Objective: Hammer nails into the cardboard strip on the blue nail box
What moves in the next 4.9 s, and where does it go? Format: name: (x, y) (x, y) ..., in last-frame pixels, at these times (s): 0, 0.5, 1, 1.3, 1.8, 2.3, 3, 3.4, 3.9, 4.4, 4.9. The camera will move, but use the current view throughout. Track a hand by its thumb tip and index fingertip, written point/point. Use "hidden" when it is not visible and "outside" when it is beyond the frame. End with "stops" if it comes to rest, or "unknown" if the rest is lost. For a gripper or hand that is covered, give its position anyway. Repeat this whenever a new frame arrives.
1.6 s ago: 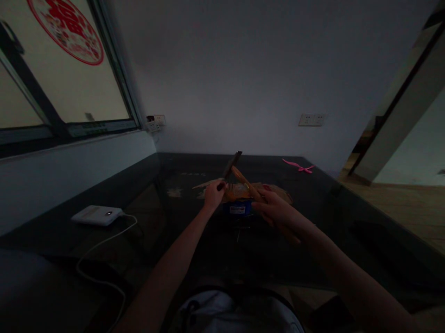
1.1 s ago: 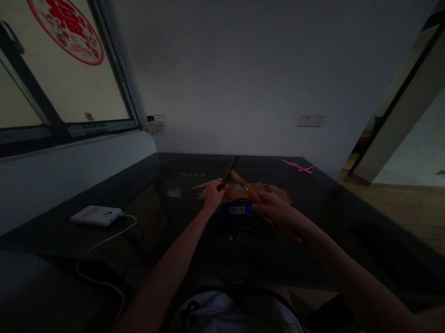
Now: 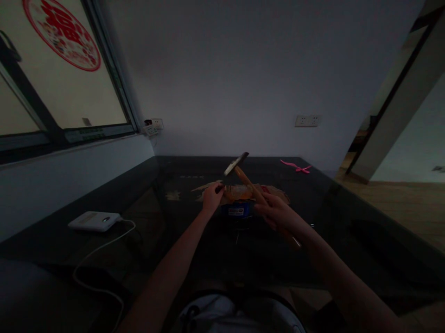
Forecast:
wooden-handled hammer: (251, 187) (283, 183) (284, 185) (281, 186) (279, 186) (279, 186) (276, 189) (273, 189) (270, 190) (260, 182) (255, 183)
small metal nail: hidden hidden hidden hidden hidden (255, 241) (233, 183) (233, 187) stops
left hand: (225, 188)/(225, 188) (225, 188)/(225, 185) (242, 228)/(248, 227) (235, 236)/(237, 238) (243, 235)/(249, 237) (252, 242)/(254, 241) (233, 181)/(232, 181) (233, 187)/(232, 186) stops
right hand: (253, 208)/(252, 202) (277, 198)/(273, 193) (278, 199)/(276, 197) (275, 201)/(273, 199) (274, 202)/(272, 200) (274, 202)/(272, 199) (270, 202)/(269, 200) (268, 203)/(267, 200) (266, 205)/(265, 202) (259, 201)/(257, 195) (262, 202)/(259, 196)

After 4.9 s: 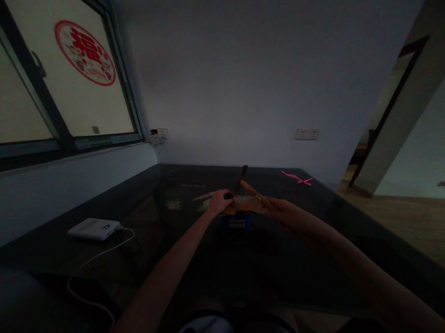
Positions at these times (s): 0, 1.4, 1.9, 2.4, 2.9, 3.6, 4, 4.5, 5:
wooden-handled hammer: (256, 194) (256, 193) (257, 194) (257, 195) (267, 197) (268, 201) (267, 202) (267, 203) (259, 207)
left hand: (234, 199)/(234, 196) (234, 200)/(234, 198) (234, 199)/(234, 198) (234, 199)/(234, 198) (225, 195)/(227, 192) (234, 236)/(233, 235) (226, 233)/(226, 234) (226, 194)/(226, 194) (214, 191)/(219, 193)
right hand: (263, 213)/(259, 207) (263, 213)/(259, 208) (264, 215)/(259, 206) (264, 214)/(259, 206) (267, 216)/(262, 208) (268, 220)/(265, 212) (267, 220)/(264, 213) (267, 220)/(264, 213) (260, 224)/(256, 216)

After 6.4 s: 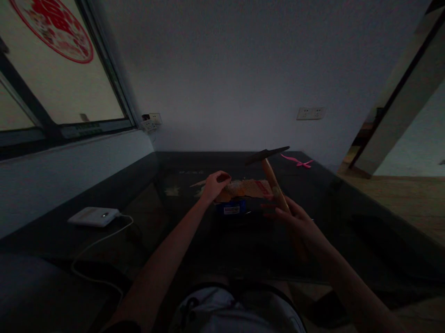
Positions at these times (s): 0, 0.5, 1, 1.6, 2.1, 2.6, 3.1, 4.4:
wooden-handled hammer: (275, 186) (268, 182) (256, 177) (249, 182) (251, 183) (252, 181) (255, 180) (247, 186)
left hand: (230, 180)/(229, 179) (230, 184)/(231, 183) (229, 186)/(230, 183) (230, 187)/(229, 185) (230, 187)/(229, 186) (230, 188)/(230, 186) (231, 189)/(231, 183) (226, 186)/(225, 184)
right hand: (275, 209)/(269, 199) (268, 203)/(264, 197) (261, 194)/(261, 193) (260, 197)/(254, 195) (260, 199)/(253, 192) (263, 200)/(254, 193) (265, 199)/(260, 194) (258, 203)/(251, 196)

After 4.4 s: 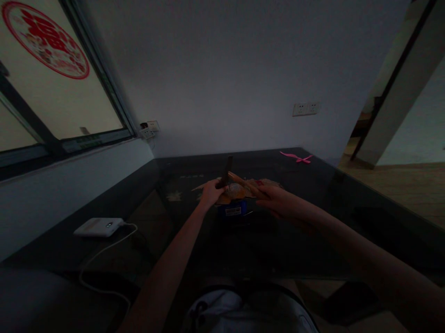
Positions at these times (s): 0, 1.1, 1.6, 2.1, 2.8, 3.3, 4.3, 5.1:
wooden-handled hammer: (246, 186) (248, 184) (253, 183) (279, 181) (280, 182) (282, 183) (277, 185) (254, 181)
small metal nail: (250, 213) (250, 213) (250, 213) (254, 213) (258, 213) (243, 197) (233, 185) (231, 188)
left hand: (226, 188)/(225, 185) (226, 187)/(225, 186) (224, 188)/(224, 182) (245, 217)/(249, 214) (253, 214)/(255, 217) (244, 201)/(248, 197) (233, 186)/(233, 184) (232, 187)/(231, 186)
right hand: (258, 202)/(251, 196) (258, 204)/(252, 198) (264, 205)/(256, 194) (278, 199)/(275, 193) (279, 202)/(278, 198) (279, 200)/(277, 196) (275, 202)/(274, 197) (263, 199)/(259, 194)

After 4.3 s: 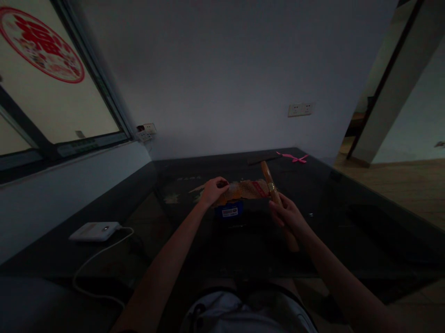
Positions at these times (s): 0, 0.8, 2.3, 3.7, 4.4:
wooden-handled hammer: (270, 186) (248, 182) stops
right hand: (269, 202)/(268, 198) (257, 199)/(254, 195) (257, 199)/(249, 194) stops

